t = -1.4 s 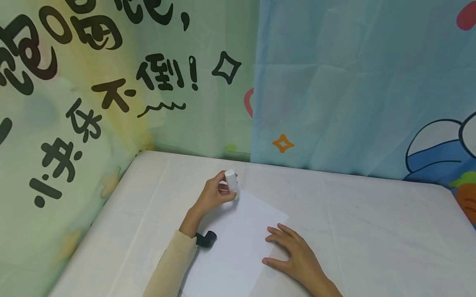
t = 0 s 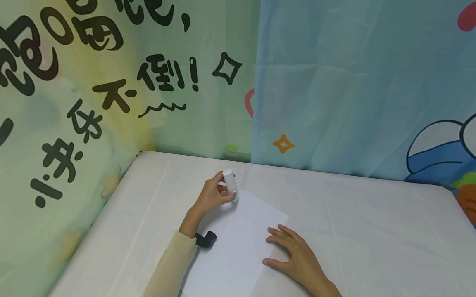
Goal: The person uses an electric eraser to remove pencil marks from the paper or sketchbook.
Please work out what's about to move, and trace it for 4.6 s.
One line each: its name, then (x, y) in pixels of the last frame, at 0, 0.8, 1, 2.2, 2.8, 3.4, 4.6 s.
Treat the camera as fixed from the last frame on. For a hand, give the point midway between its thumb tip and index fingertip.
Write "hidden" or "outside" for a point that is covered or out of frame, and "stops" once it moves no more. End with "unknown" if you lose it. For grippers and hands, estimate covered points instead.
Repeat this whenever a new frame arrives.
left hand: (250, 184) (250, 182) (250, 181) (245, 180) (244, 178) (241, 172) (241, 174)

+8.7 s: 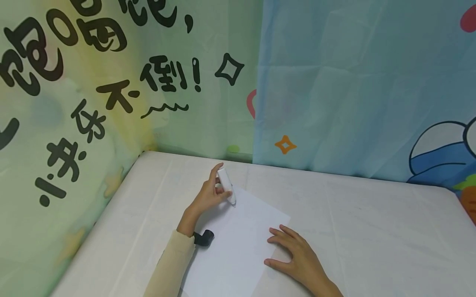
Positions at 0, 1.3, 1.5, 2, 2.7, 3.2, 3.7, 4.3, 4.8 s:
left hand: (243, 176) (243, 176) (243, 176) (243, 176) (243, 175) (246, 182) (249, 185) stops

